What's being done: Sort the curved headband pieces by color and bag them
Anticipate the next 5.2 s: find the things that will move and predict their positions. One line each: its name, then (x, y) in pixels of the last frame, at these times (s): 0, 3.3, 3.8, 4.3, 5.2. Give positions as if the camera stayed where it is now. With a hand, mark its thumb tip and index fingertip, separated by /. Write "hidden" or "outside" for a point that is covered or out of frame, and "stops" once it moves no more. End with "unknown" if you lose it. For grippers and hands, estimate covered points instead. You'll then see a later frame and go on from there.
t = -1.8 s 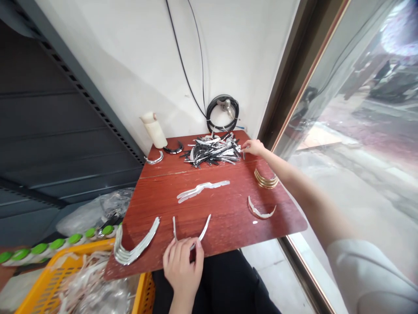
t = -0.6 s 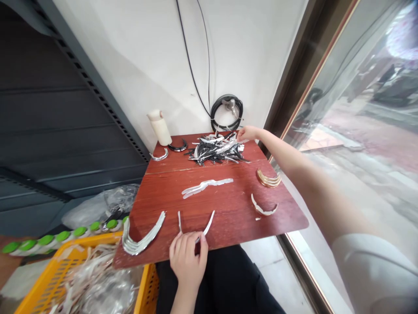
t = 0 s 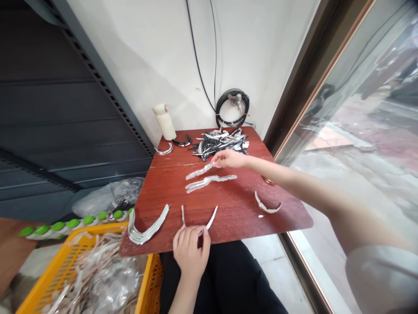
wavy white headband piece: hidden hidden (242, 129) (241, 130) (252, 116)
right hand: (216, 165)/(213, 164) (235, 134)/(242, 134) (236, 135)/(243, 134) (235, 136)/(242, 135) (254, 110)/(254, 109)

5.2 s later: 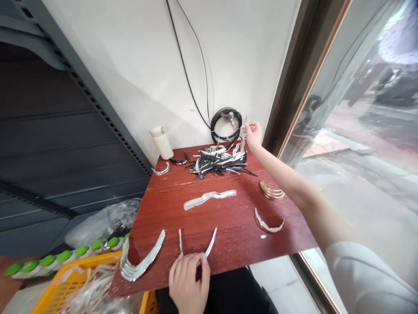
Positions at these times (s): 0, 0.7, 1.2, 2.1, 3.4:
wavy white headband piece: (244, 132) (213, 195) hidden hidden hidden
right hand: (246, 126)/(246, 126) (212, 193)/(221, 194) (211, 199)/(210, 194) (208, 202)/(207, 196) (209, 201)/(208, 197)

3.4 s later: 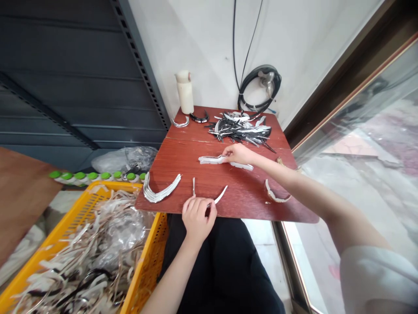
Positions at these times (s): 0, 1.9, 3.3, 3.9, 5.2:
right hand: (223, 161)/(223, 159) (262, 126)/(260, 127) (261, 121)/(262, 122) (257, 123)/(261, 122) (257, 124)/(262, 123)

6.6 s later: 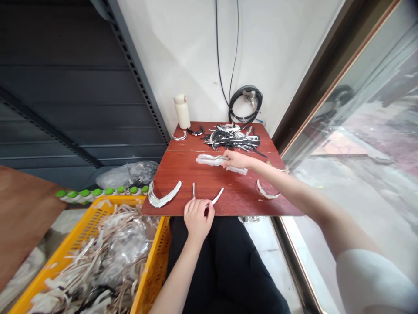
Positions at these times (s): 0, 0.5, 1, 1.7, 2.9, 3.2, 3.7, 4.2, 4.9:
bunch of wavy white headband pieces: (221, 161) (273, 188) (332, 236) (350, 251) (274, 223) (261, 221) (249, 228) (278, 233) (316, 237)
left hand: (210, 205)/(211, 205) (256, 203)/(251, 194) (292, 222)/(290, 229) (311, 221)/(308, 230) (279, 209)/(275, 220) (270, 219)/(266, 214) (260, 222)/(260, 229) (293, 233)/(285, 247) (300, 233)/(293, 239)
right hand: (223, 165)/(223, 163) (277, 196)/(277, 195) (333, 242)/(329, 247) (349, 254)/(344, 258) (280, 241)/(276, 229) (276, 237)/(273, 221) (273, 231)/(265, 221) (286, 253)/(284, 241) (324, 251)/(315, 251)

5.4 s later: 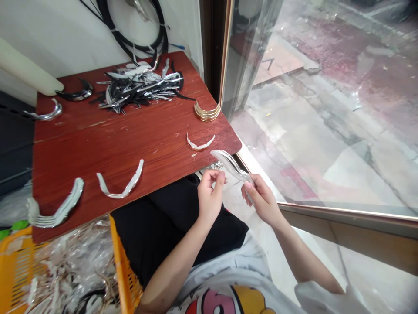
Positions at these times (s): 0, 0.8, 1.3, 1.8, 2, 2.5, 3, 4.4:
bunch of wavy white headband pieces: (241, 174) (233, 177) (241, 176) (237, 173) (225, 178) (212, 179) (211, 181) (179, 194)
left hand: (226, 175)/(225, 175) (223, 171)/(224, 171) (200, 170)/(203, 169) (238, 185)/(236, 181) (232, 182)/(233, 179) (217, 179)/(220, 181) (214, 181)/(218, 180) (182, 196)/(189, 196)
right hand: (246, 185)/(242, 183) (249, 188)/(242, 180) (257, 187)/(250, 179) (247, 185)/(242, 176) (238, 188)/(230, 175) (228, 194)/(218, 181) (229, 191)/(219, 184) (196, 211)/(190, 202)

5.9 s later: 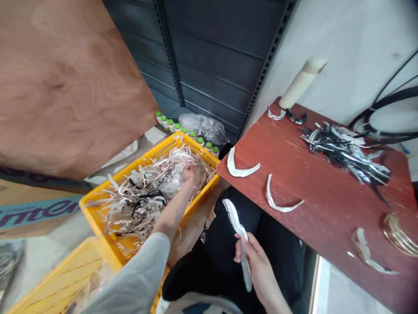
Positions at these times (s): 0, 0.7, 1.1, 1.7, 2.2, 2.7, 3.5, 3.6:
bunch of wavy white headband pieces: (242, 235) (272, 240) (305, 254) (311, 269) (298, 270) (267, 243) (251, 228) (250, 226)
small clear plastic bag: hidden (197, 238) (261, 295) (241, 235) (238, 236) (236, 235) (232, 233) (234, 226)
right hand: (244, 237)/(235, 236) (276, 248)/(264, 245) (311, 269)/(296, 260) (315, 278)/(300, 271) (304, 280)/(288, 274) (266, 253)/(258, 251) (243, 235)/(244, 236) (244, 235)/(245, 235)

